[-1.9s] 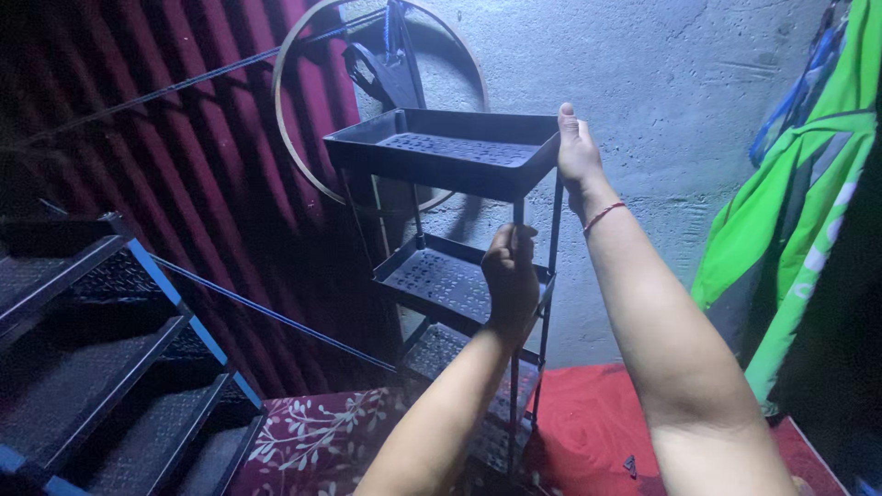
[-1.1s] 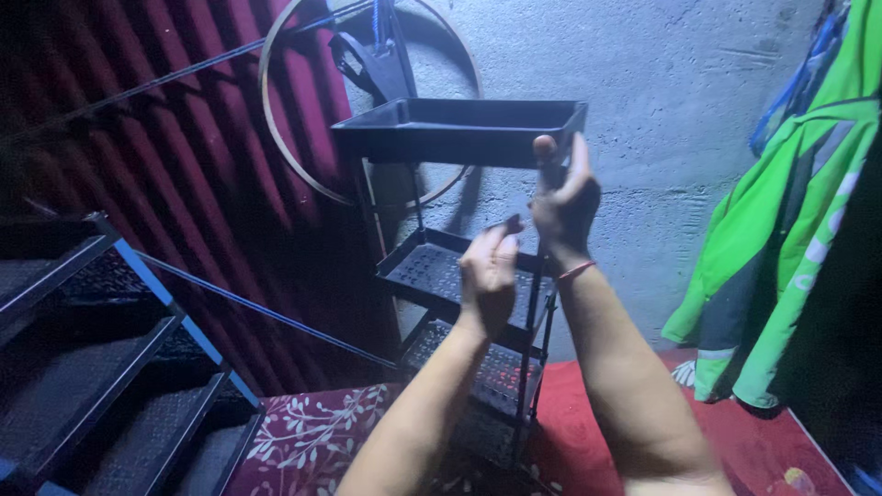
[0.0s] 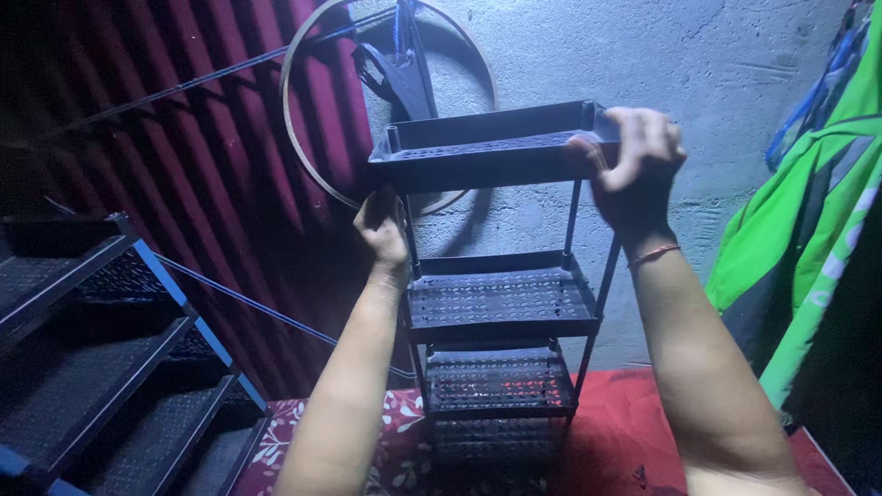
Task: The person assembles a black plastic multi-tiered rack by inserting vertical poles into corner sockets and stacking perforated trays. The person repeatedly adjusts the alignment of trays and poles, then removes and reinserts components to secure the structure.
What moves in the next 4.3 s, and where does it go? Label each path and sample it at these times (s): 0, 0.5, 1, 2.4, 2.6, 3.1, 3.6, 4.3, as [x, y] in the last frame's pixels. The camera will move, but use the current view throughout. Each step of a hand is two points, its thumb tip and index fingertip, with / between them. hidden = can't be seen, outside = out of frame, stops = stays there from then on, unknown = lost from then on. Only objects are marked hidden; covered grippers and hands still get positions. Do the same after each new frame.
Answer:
black perforated plastic tray: [493, 149] [503, 144] [519, 147] [567, 151] [600, 203] [693, 358] [732, 447] [702, 487]
left hand: [390, 192]/[396, 205] [366, 181]/[379, 177] [393, 155]/[408, 154] [452, 192]/[410, 138] [466, 267]/[443, 199] [561, 416]/[533, 334] [638, 456]/[617, 408] outside/[616, 455]
right hand: [561, 146]/[609, 119] [495, 193]/[536, 150] [516, 196]/[560, 156] [576, 229]/[627, 217] [622, 297]/[659, 287] outside outside/[878, 495] outside

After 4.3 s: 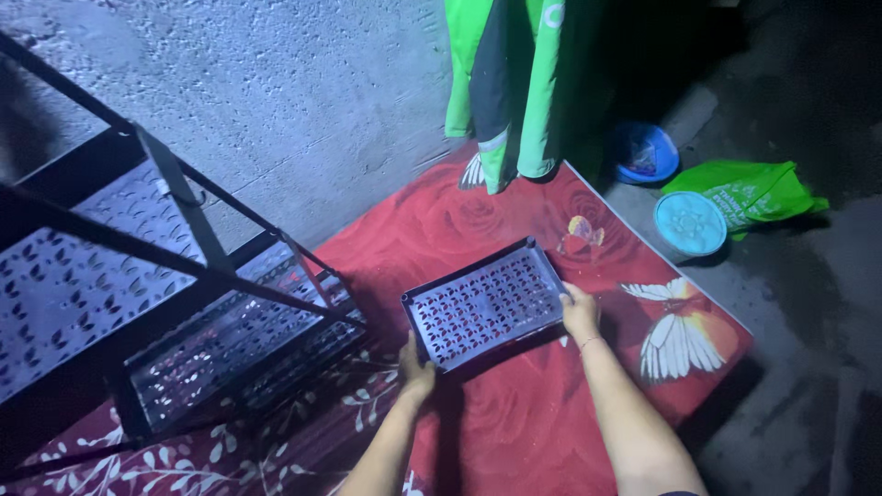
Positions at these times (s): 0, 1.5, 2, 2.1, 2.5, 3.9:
black perforated plastic tray: [487, 306] [504, 331] stops
black multi-tier rack: [172, 317] [172, 317] [172, 317] [130, 347] [144, 329] [134, 345]
black plastic pole: [96, 234] [96, 234] [96, 234] [238, 89] [246, 79] outside
left hand: [433, 356]/[408, 320] [385, 381]/[375, 352] outside/[79, 479] [31, 492]/outside [121, 322]/[110, 322] [126, 334]/[117, 308]
right hand: [558, 290]/[560, 276] [450, 279]/[467, 252] [111, 325]/[107, 271] [29, 312]/[39, 260] [38, 230]/[90, 242] outside

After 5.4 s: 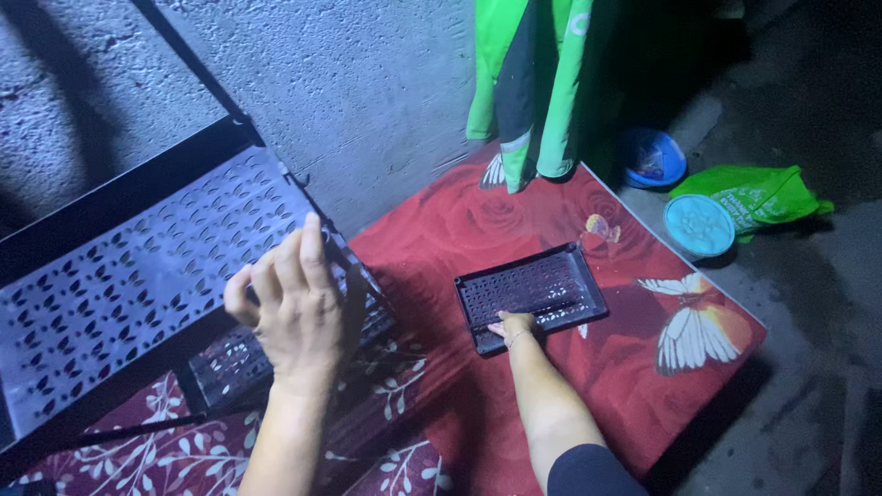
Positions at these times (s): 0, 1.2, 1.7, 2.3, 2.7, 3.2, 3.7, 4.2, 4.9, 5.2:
black multi-tier rack: [200, 317] [177, 351] [180, 366] [71, 456] [195, 334] [229, 312] [237, 296] [231, 306] stops
black plastic pole: outside outside outside outside outside outside hidden [106, 409] [527, 333] [535, 321]
black plastic pole: [186, 52] [186, 52] outside [125, 10] stops
left hand: [331, 260]/[307, 215] [324, 276]/[303, 229] [343, 318]/[303, 274] outside outside outside outside [197, 491]/[175, 455] [468, 363]/[471, 353] [486, 336]/[476, 325]
right hand: [497, 307]/[498, 305] [449, 220]/[465, 207] [232, 117]/[228, 98] outside outside outside outside [221, 376]/[202, 370] [570, 303]/[586, 288] [583, 293]/[593, 286]

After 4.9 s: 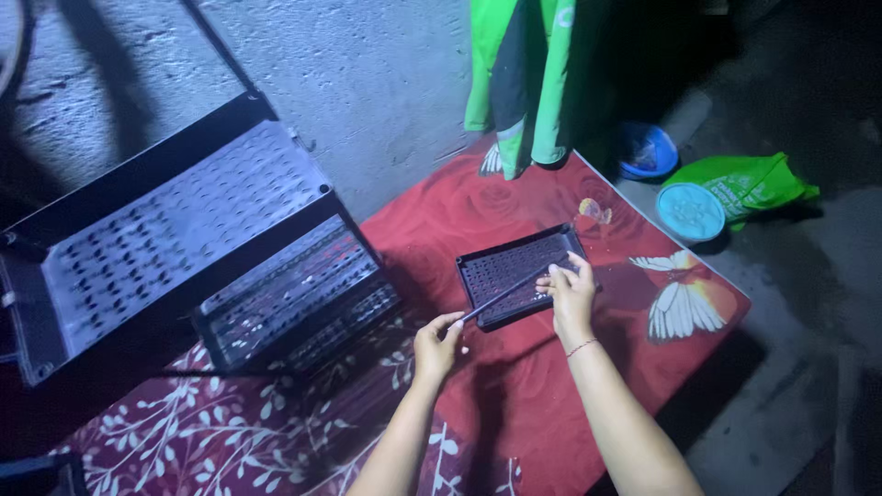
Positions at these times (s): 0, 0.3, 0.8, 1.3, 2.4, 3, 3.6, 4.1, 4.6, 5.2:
black multi-tier rack: [227, 276] [227, 276] [227, 276] [227, 276] [227, 276] [243, 286] [246, 295] [266, 286] [287, 273] [282, 307]
black plastic pole: [214, 39] [214, 39] [214, 39] [214, 39] [214, 39] [187, 10] [275, 47] [302, 97] [144, 220] [142, 318]
left hand: [461, 324]/[464, 316] [479, 306]/[469, 297] [494, 297]/[479, 301] [493, 288]/[492, 294] [173, 408]/[161, 409] [38, 353]/[15, 338] [124, 328]/[75, 339] [151, 307]/[132, 278] [84, 258]/[133, 230] [18, 416]/[34, 366]
right hand: [553, 266]/[567, 253] [566, 261]/[575, 254] [559, 278]/[563, 284] [561, 280]/[559, 294] [384, 219]/[381, 201] [303, 287]/[306, 253] [290, 182]/[282, 164] [298, 239]/[292, 221] [217, 400]/[202, 345] [266, 351]/[259, 266]

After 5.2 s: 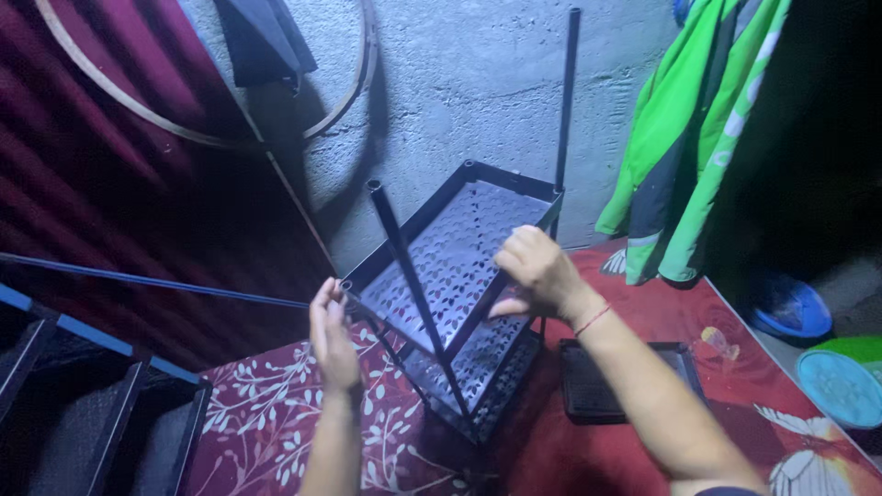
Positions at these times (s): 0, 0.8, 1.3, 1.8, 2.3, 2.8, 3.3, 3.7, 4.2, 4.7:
black multi-tier rack: [462, 303] [450, 269] [455, 278] [454, 274] [461, 272] [446, 273] stops
black plastic pole: [409, 271] [321, 203] [320, 202] [321, 182] [335, 133] [413, 179] [525, 305] [609, 351] [630, 377] [634, 390]
black plastic pole: [566, 99] [573, 144] [583, 149] [577, 143] [580, 143] [573, 160] stops
left hand: [331, 303]/[332, 280] [361, 271]/[350, 253] [339, 279]/[339, 261] [352, 279]/[346, 260] [358, 275]/[352, 263] [381, 282]/[372, 260] [463, 371]/[464, 350] [537, 370]/[538, 369] [580, 386]/[576, 385] [592, 389]/[598, 391]
right hand: [483, 318]/[498, 261] [413, 285]/[449, 260] [290, 256]/[316, 267] [291, 234]/[328, 251] [298, 172]/[308, 196] [385, 220]/[386, 218] [543, 282]/[568, 251] [655, 326]/[684, 316] [684, 364]/[697, 360] [669, 388]/[660, 396]

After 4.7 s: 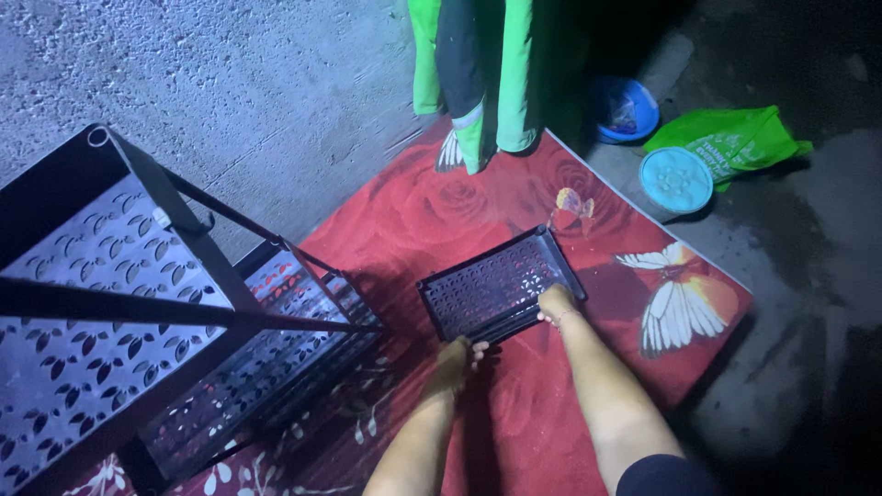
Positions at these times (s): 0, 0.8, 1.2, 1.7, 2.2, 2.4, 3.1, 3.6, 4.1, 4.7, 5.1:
black multi-tier rack: [165, 344] [165, 344] [137, 373] [162, 366] [167, 359] [164, 356] [170, 362] [171, 348] [182, 346] [155, 351] [155, 351]
black plastic pole: [96, 306] [96, 306] [278, 73] [305, 53] [300, 48] [301, 49] [305, 41] [342, 38] outside [507, 244] [512, 303]
left hand: [469, 337]/[476, 335] [384, 332]/[387, 299] [194, 350]/[129, 329] [210, 336]/[198, 356] [205, 332]/[194, 351] [202, 332]/[195, 350] [190, 344]/[185, 357] [217, 339]/[210, 351] [218, 330]/[204, 330] [447, 355]/[425, 330] [467, 332]/[464, 326]
right hand: [544, 295]/[539, 306] [415, 219]/[411, 206] [171, 270]/[167, 230] [145, 235]/[185, 242] [107, 218]/[190, 250] [121, 215]/[197, 258] [79, 201]/[177, 266] [97, 189]/[154, 228] [295, 81]/[281, 122] [483, 272]/[500, 252] [532, 288]/[568, 268]

